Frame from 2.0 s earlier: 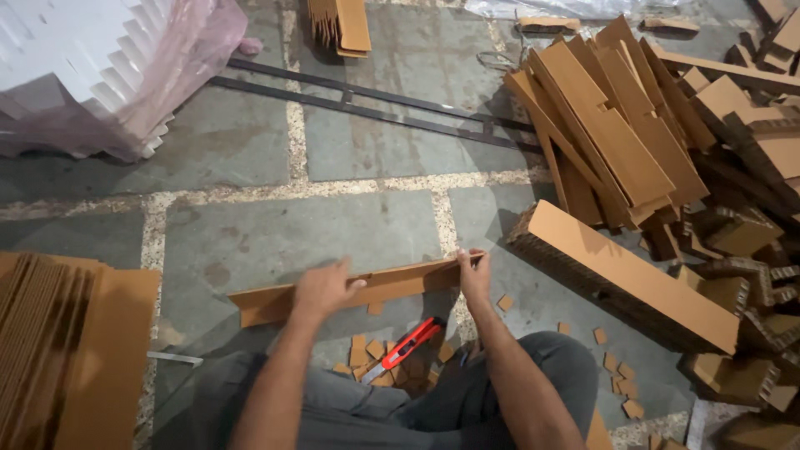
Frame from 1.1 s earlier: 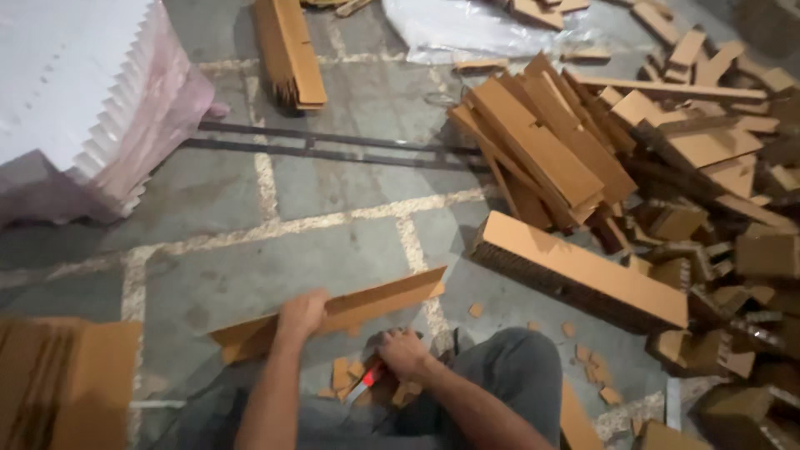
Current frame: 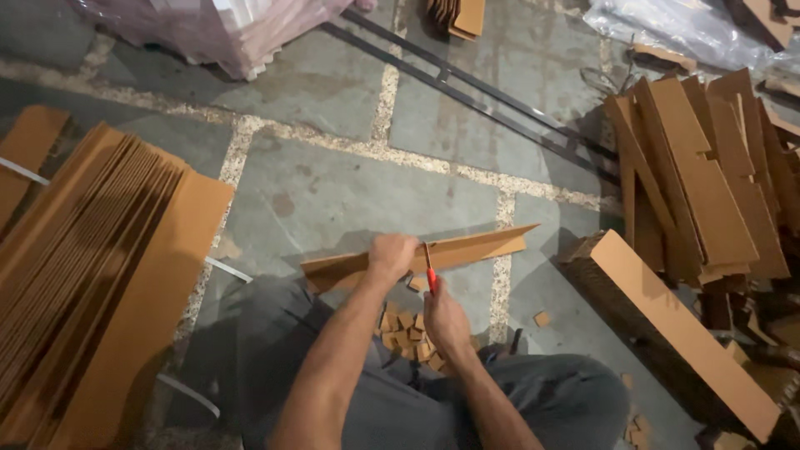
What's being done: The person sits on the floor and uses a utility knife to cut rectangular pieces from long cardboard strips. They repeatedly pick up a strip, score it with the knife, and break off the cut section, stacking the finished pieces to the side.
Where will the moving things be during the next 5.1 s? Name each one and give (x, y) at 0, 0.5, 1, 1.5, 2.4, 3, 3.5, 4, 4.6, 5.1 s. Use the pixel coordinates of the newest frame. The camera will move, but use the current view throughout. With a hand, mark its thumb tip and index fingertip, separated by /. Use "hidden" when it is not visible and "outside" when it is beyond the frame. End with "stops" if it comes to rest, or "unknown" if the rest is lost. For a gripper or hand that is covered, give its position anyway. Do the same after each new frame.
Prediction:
red utility knife: (431, 276) (430, 274) (433, 261) (449, 288) (440, 269) (448, 321) (415, 357) (437, 347) stops
notched cardboard template strip: (419, 257) (418, 260) (422, 251) (428, 275) (425, 274) (431, 291) (429, 307) (435, 308) (420, 312) (420, 312)
folded cardboard strip with notch: (419, 250) (417, 253) (421, 244) (428, 265) (425, 265) (432, 281) (430, 295) (438, 292) (490, 268) (646, 307)
left hand: (410, 249)/(410, 252) (410, 251)/(407, 253) (411, 247)/(410, 248) (421, 272)/(430, 259) (428, 265)/(426, 266) (427, 275)/(424, 273) (411, 305)/(421, 273) (420, 314)/(419, 309) (436, 309)/(444, 299) (531, 348)/(540, 333)
right hand: (428, 295)/(439, 281) (429, 290)/(438, 286) (430, 279)/(440, 279) (444, 302)/(455, 299) (438, 284)/(446, 283) (444, 333)/(452, 330) (430, 338)/(424, 317) (445, 288)/(445, 287) (486, 314)/(486, 302) (547, 328)/(550, 309)

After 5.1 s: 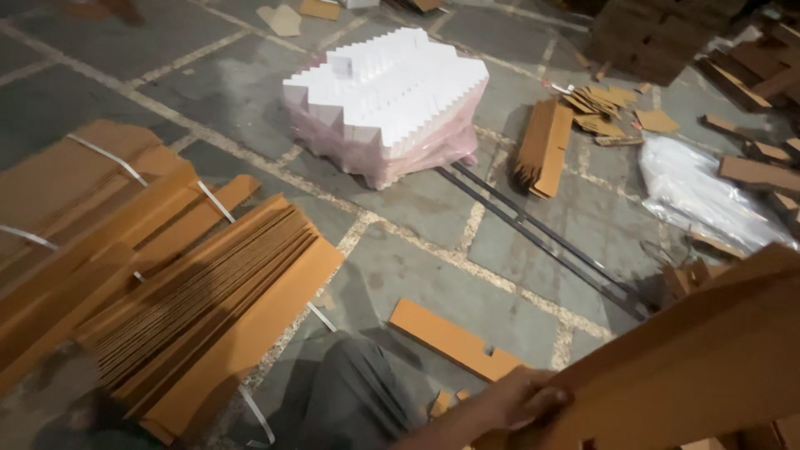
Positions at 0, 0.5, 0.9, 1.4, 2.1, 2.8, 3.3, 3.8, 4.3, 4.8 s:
notched cardboard template strip: (475, 354) (475, 354) (475, 354) (475, 354) (488, 327) (456, 339) (466, 327) (485, 305) (487, 293) (473, 312)
folded cardboard strip with notch: (662, 375) (623, 367) (504, 299) (616, 307) (726, 320) stops
plain folded cardboard strip: (250, 337) (250, 337) (250, 337) (250, 337) (250, 337) (266, 319) (316, 211) (442, 301) (467, 309) (459, 325)
left hand: (564, 396)/(573, 390) (528, 370)/(525, 368) (475, 325)/(475, 311) (443, 350)/(434, 327) (436, 352)/(428, 330) (268, 323)/(256, 307) (302, 246)/(294, 232) (440, 324)/(446, 309) (370, 288)/(358, 282) (385, 289)/(363, 285)
right hand: (582, 415)/(585, 399) (556, 411)/(562, 398) (498, 435)/(500, 410) (641, 428)/(660, 425) (518, 385)/(527, 357) (498, 380)/(513, 354) (514, 361)/(524, 352) (498, 374)/(511, 360) (523, 351)/(518, 340) (535, 361)/(547, 355)

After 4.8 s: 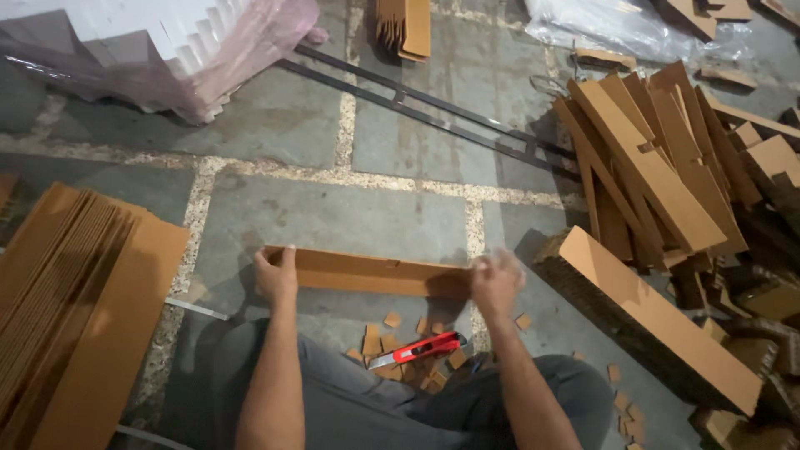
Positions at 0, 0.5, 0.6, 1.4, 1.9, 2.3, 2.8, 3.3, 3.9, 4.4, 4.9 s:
notched cardboard template strip: (385, 276) (392, 277) (392, 278) (388, 277) (428, 282) (471, 320) (401, 337) (395, 318) (376, 267) (288, 203) (294, 200)
plain folded cardboard strip: (385, 266) (393, 268) (394, 268) (388, 268) (427, 271) (473, 300) (411, 323) (411, 297) (504, 304) (538, 312) outside
left hand: (292, 246)/(265, 249) (297, 244)/(282, 250) (296, 245)/(274, 248) (285, 248)/(274, 255) (285, 253)/(288, 252) (360, 259)/(355, 245) (369, 262)/(399, 264) (393, 229)/(421, 231) (357, 240)/(356, 233) (278, 235)/(255, 227) (268, 227)/(268, 231)
right hand: (473, 268)/(484, 258) (505, 258)/(506, 259) (500, 258)/(505, 260) (486, 266)/(502, 257) (555, 271)/(571, 259) (547, 290)/(566, 267) (389, 390)/(437, 309) (357, 321)/(428, 268) (539, 304)/(596, 272) (681, 333)/(682, 315) outside

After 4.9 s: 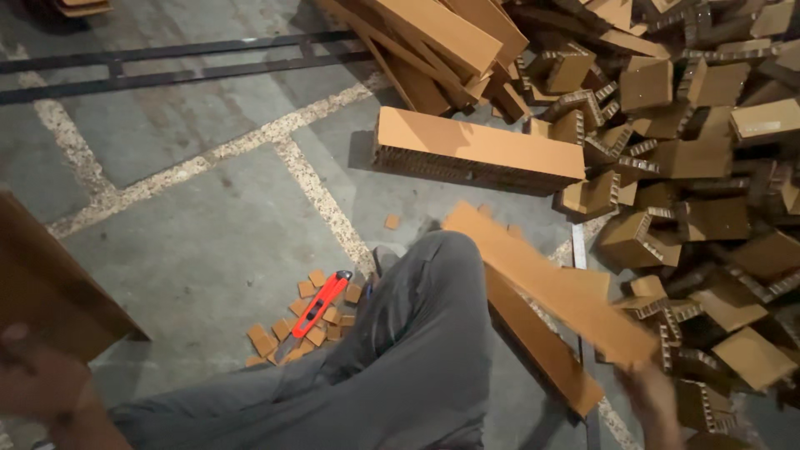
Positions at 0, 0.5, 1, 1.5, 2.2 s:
notched cardboard template strip: (50, 288) (225, 249) (250, 292) (266, 274) (168, 215)
plain folded cardboard strip: (550, 285) (499, 303) hidden hidden hidden
plain folded cardboard strip: outside outside outside outside (163, 188)
left hand: (16, 347)/(32, 346) (174, 295)/(182, 275) (41, 418)/(5, 418) outside (132, 339)/(139, 269)
right hand: (639, 351)/(631, 346) (509, 281)/(520, 264) (274, 273)/(278, 267) (286, 260)/(289, 251) (247, 263)/(243, 245)

